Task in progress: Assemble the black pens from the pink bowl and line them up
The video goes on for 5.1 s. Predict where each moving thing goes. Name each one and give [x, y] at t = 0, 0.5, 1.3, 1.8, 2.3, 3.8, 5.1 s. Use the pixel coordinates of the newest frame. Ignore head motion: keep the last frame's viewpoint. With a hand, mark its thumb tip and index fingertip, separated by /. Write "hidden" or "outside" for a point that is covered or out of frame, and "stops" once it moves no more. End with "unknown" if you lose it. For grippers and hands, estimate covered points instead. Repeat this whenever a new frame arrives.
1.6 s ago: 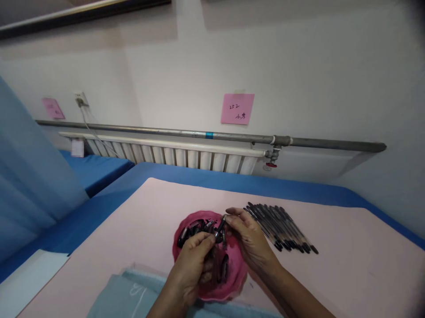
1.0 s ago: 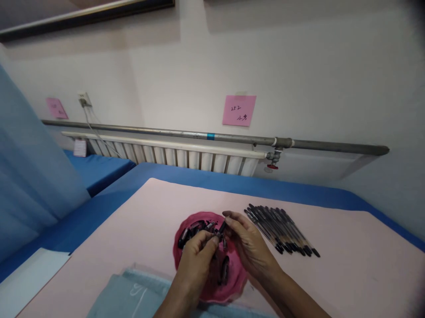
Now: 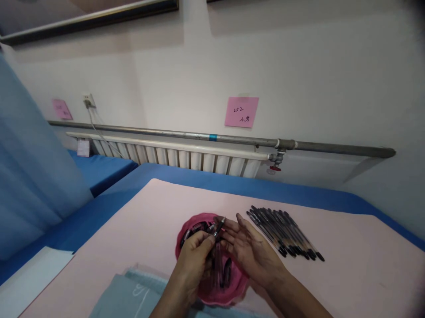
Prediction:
black gel pen: [215, 232] [220, 236] [212, 233] [194, 222] [203, 232] [209, 227] [268, 232]
black pen cap with clip: hidden hidden hidden [227, 247] [220, 231] [213, 210] hidden
left hand: [219, 231]/[213, 243] [221, 236]/[215, 246] [213, 237]/[219, 236] [198, 224]/[198, 230] [205, 232]/[206, 235] [212, 232]/[207, 225] [202, 243]/[209, 242]
right hand: [235, 214]/[223, 219] [226, 224]/[225, 225] [228, 222]/[224, 223] [228, 240]/[220, 244] [227, 235]/[220, 235] [211, 252]/[209, 240] [244, 256]/[235, 255]

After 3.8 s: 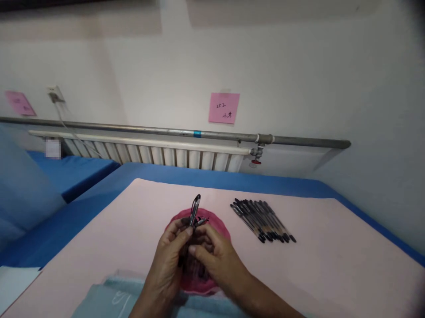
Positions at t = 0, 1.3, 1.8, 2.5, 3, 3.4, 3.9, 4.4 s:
black gel pen: [191, 223] [248, 222] stops
left hand: [194, 227]/[190, 221] [187, 238]/[194, 237] [202, 254]/[198, 249] [200, 257]/[200, 244] [202, 258]/[200, 254] [202, 248]/[202, 250] [173, 223]/[175, 224] [191, 245]/[187, 244]
right hand: [194, 246]/[191, 235] [226, 246]/[218, 247] [227, 245]/[217, 246] [226, 245]/[216, 246] [225, 247]/[217, 247] [225, 245]/[217, 241] [225, 235]/[228, 246] [223, 239]/[224, 247]

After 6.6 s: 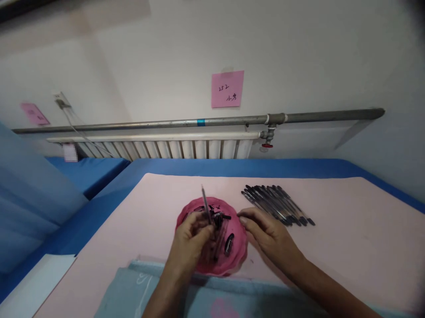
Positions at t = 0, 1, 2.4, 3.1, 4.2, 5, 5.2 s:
pen with clear barrel: [210, 221] [210, 218] [215, 221] [177, 207] [177, 208] [180, 209] [180, 210]
thin ink refill: [206, 202] [218, 207] hidden hidden hidden hidden hidden
black pen grip: [242, 216] [234, 194] [224, 211] [179, 192] [175, 192] [165, 199] [165, 199]
left hand: [216, 225]/[213, 215] [209, 224]/[214, 221] [218, 221]/[217, 228] [182, 205]/[180, 210] [183, 206]/[180, 210] stops
right hand: [242, 218]/[236, 221] [240, 196]/[235, 193] [224, 212]/[225, 203] [222, 213]/[216, 212] [200, 250]/[198, 253] [200, 224]/[197, 225] [200, 224]/[198, 225]

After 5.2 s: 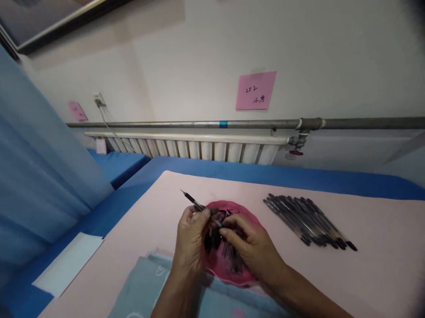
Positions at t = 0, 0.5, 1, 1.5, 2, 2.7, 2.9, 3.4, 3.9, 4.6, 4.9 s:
black pen grip: [189, 198] [191, 200] [190, 201] [192, 201] [192, 202] [195, 202] [195, 202] [197, 201] [201, 196] [205, 198] [206, 198]
left hand: [210, 208]/[205, 210] [212, 209]/[206, 212] [213, 208]/[206, 212] [213, 208]/[207, 213] [214, 209]/[208, 213] [215, 211]/[209, 214] [215, 211]/[209, 215] [215, 212]/[211, 215] [212, 211]/[210, 211] [216, 213]/[215, 214] [217, 213]/[217, 214]
right hand: [223, 229]/[221, 229] [228, 229]/[224, 229] [228, 230]/[223, 232] [227, 232]/[222, 237] [228, 234]/[223, 233] [228, 234]/[223, 237] [228, 235]/[224, 235] [224, 236]/[222, 244] [243, 223]/[235, 220] [249, 223]/[243, 227] [251, 223]/[246, 229]

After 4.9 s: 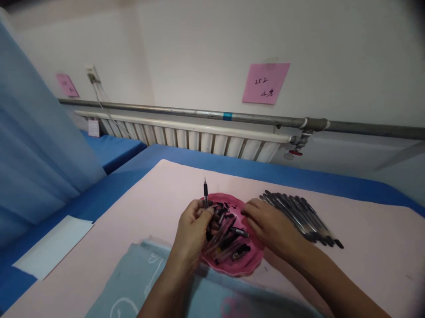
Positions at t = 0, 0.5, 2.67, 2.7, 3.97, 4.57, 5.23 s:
pen with clear barrel: [207, 203] [207, 205] [230, 223] [230, 223] [230, 220] stops
black pen grip: [206, 189] [207, 190] [237, 218] [237, 218] [236, 214] stops
left hand: [216, 205]/[215, 206] [217, 207]/[215, 208] [235, 224]/[227, 239] [235, 225]/[227, 239] [237, 219]/[233, 235] [235, 220]/[229, 236] [233, 220]/[228, 236]
right hand: [247, 217]/[241, 222] [247, 216]/[244, 223] [255, 209]/[250, 208] [254, 210]/[250, 209] [243, 206]/[237, 206] [242, 205]/[238, 205] [240, 206]/[240, 208]

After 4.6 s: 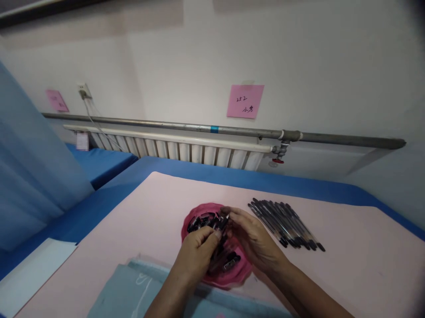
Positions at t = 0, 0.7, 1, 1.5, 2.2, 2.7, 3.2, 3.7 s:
pen with clear barrel: [216, 230] [216, 229] [216, 229] [204, 224] [207, 230] [211, 232] [212, 228] [207, 219]
black pen grip: [222, 223] [222, 224] [222, 224] [209, 216] hidden hidden hidden hidden
black pen cap with clip: [232, 262] [232, 262] [232, 262] [230, 261] [236, 218] [229, 221] [224, 215] [211, 202]
left hand: [222, 230]/[218, 247] [221, 230]/[217, 247] [220, 230]/[216, 247] [208, 222]/[212, 226] [210, 228]/[213, 234] [212, 234]/[217, 240] [212, 230]/[217, 232] [212, 221]/[214, 220]
right hand: [228, 215]/[225, 215] [226, 216]/[227, 218] [227, 215]/[226, 216] [233, 245]/[228, 252] [235, 221]/[226, 220] [236, 220]/[224, 219] [239, 212]/[229, 198] [218, 241]/[210, 240]

